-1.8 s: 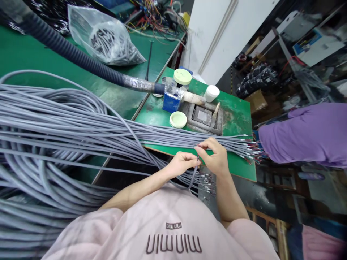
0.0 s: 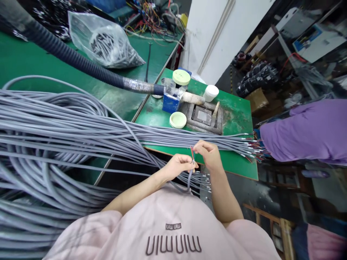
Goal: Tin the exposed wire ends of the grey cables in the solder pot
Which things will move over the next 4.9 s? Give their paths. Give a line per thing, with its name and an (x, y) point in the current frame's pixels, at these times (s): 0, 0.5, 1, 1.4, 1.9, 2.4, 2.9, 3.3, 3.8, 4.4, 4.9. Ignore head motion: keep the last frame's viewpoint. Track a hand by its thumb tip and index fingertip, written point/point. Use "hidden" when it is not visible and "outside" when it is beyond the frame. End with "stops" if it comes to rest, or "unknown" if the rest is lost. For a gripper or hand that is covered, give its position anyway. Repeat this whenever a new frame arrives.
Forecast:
grey cable with exposed wire ends: (190, 175) (189, 168) (189, 169) (246, 143) (211, 132) (201, 134) (219, 124) (221, 125) (217, 128) (218, 153) (203, 182)
left hand: (198, 165)/(193, 169) (194, 158)/(194, 160) (189, 150)/(193, 153) (181, 146)/(182, 144) (178, 145)/(179, 142) (178, 144)/(179, 142) (178, 144)/(178, 141) (178, 143)/(179, 141) (178, 143)/(178, 142) (184, 145)/(184, 142) (202, 158)/(201, 160)
right hand: (194, 147)/(193, 151) (200, 150)/(197, 152) (191, 164)/(184, 161) (236, 123)/(229, 119) (188, 109)/(186, 110) (179, 112)/(178, 112) (204, 103)/(202, 104) (212, 104)/(211, 106) (210, 106)/(209, 107) (209, 139)/(206, 133) (200, 173)/(199, 170)

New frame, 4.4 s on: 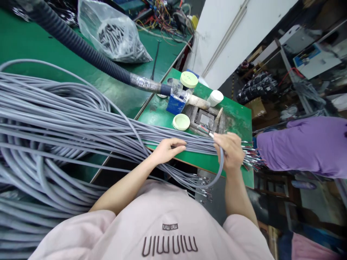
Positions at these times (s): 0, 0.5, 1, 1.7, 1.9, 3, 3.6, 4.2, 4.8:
grey cable with exposed wire ends: (222, 160) (205, 189) (198, 187) (197, 186) (199, 184) (203, 160) (204, 150) (209, 147) (217, 146)
left hand: (187, 149)/(187, 146) (207, 164)/(204, 166) (205, 162)/(197, 169) (204, 163)/(196, 169) (202, 162)/(196, 164) (194, 153)/(192, 154) (179, 142)/(180, 134) stops
right hand: (214, 145)/(211, 139) (201, 178)/(202, 176) (200, 182)/(194, 181) (198, 171)/(193, 180) (199, 171)/(194, 178) (198, 152)/(195, 152) (188, 119)/(188, 122) (197, 117)/(197, 121) (211, 120)/(210, 123)

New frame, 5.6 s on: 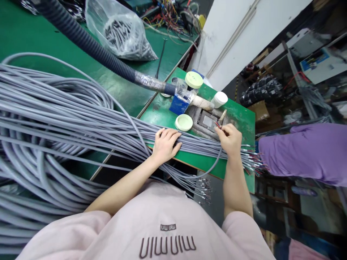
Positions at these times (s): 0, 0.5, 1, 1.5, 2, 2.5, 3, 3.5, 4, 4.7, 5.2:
grey cable with exposed wire ends: (219, 155) (215, 174) (206, 175) (202, 173) (201, 172) (205, 178) (204, 178) (220, 188) (222, 162) (255, 189) (200, 176)
left hand: (181, 143)/(183, 135) (181, 143)/(182, 135) (202, 168)/(201, 165) (201, 161)/(198, 163) (198, 159)/(196, 161) (196, 158)/(196, 157) (197, 162)/(198, 159) (194, 159)/(195, 158) (196, 161)/(195, 157) (203, 172)/(205, 166) (202, 166)/(202, 165)
right hand: (217, 128)/(219, 135) (215, 157)/(212, 154) (206, 165)/(204, 180) (201, 165)/(202, 180) (199, 163)/(200, 179) (206, 160)/(202, 173) (206, 161)/(202, 174) (228, 170)/(222, 178) (208, 190)/(204, 193) (264, 181)/(257, 172) (200, 181)/(193, 178)

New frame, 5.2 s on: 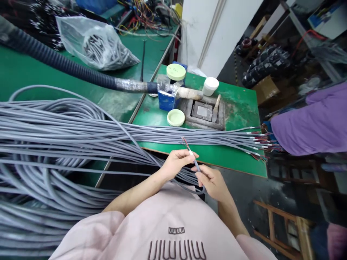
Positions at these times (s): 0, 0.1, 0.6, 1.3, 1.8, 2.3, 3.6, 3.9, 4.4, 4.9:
grey cable with exposed wire ends: (197, 168) (198, 169) (197, 166) (201, 164) (198, 163) (197, 162) (200, 165) (199, 162) (202, 156) (207, 150)
left hand: (195, 157)/(196, 157) (197, 161)/(199, 161) (187, 150)/(185, 151) (192, 148)/(190, 150) (191, 146)/(189, 146) (192, 145)/(188, 143) (193, 150)/(191, 151) (189, 147)/(187, 148) (180, 142)/(179, 140) (173, 141)/(174, 137)
right hand: (197, 172)/(191, 172) (196, 172)/(191, 174) (194, 168)/(192, 172) (201, 158)/(196, 163) (198, 157)/(195, 163) (197, 156)/(193, 162) (196, 152)/(191, 151) (194, 149)/(191, 150) (186, 125)/(191, 135) (177, 114)/(179, 117)

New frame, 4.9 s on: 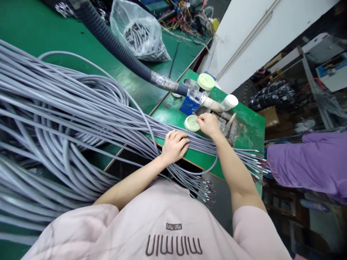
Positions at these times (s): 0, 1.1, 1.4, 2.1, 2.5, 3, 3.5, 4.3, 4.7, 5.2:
grey cable with exposed wire ends: (215, 161) (224, 159) (224, 159) (224, 159) (224, 159) (222, 168) (210, 175) (207, 171) (205, 181) (202, 180)
left hand: (188, 145)/(190, 141) (188, 144)/(190, 142) (188, 144)/(190, 142) (188, 144)/(190, 142) (188, 144)/(190, 142) (192, 147)/(193, 146) (207, 156)/(204, 155) (209, 158)/(212, 156) (211, 168)/(209, 173) (208, 167)/(206, 166)
right hand: (197, 119)/(197, 123) (224, 122)/(224, 124) (223, 123)/(222, 124) (223, 123)/(222, 124) (223, 123)/(222, 124) (220, 143)/(217, 146) (208, 154)/(206, 161) (209, 160)/(208, 147) (208, 156)/(206, 155) (220, 149)/(220, 155)

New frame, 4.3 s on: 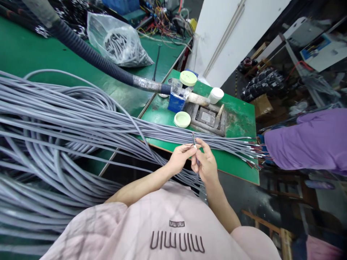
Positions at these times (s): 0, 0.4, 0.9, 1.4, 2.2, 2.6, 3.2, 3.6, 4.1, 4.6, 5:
grey cable with exposed wire ends: (197, 162) (194, 171) (192, 170) (194, 172) (189, 169) (189, 167) (220, 129) (210, 125) (208, 124) (226, 124) (221, 125)
left hand: (197, 149)/(201, 147) (198, 157)/(198, 163) (196, 157)/(196, 157) (197, 160)/(196, 161) (188, 149)/(190, 151) (187, 146)/(189, 151) (181, 138)/(182, 130) stops
right hand: (197, 150)/(196, 140) (195, 147)/(194, 146) (206, 138)/(206, 145) (210, 135)/(205, 141) (198, 152)/(194, 148) (184, 160)/(180, 153) (199, 107)/(195, 109) (188, 104)/(187, 108) (188, 105)/(187, 108) (217, 104)/(214, 107) (216, 105)/(213, 108)

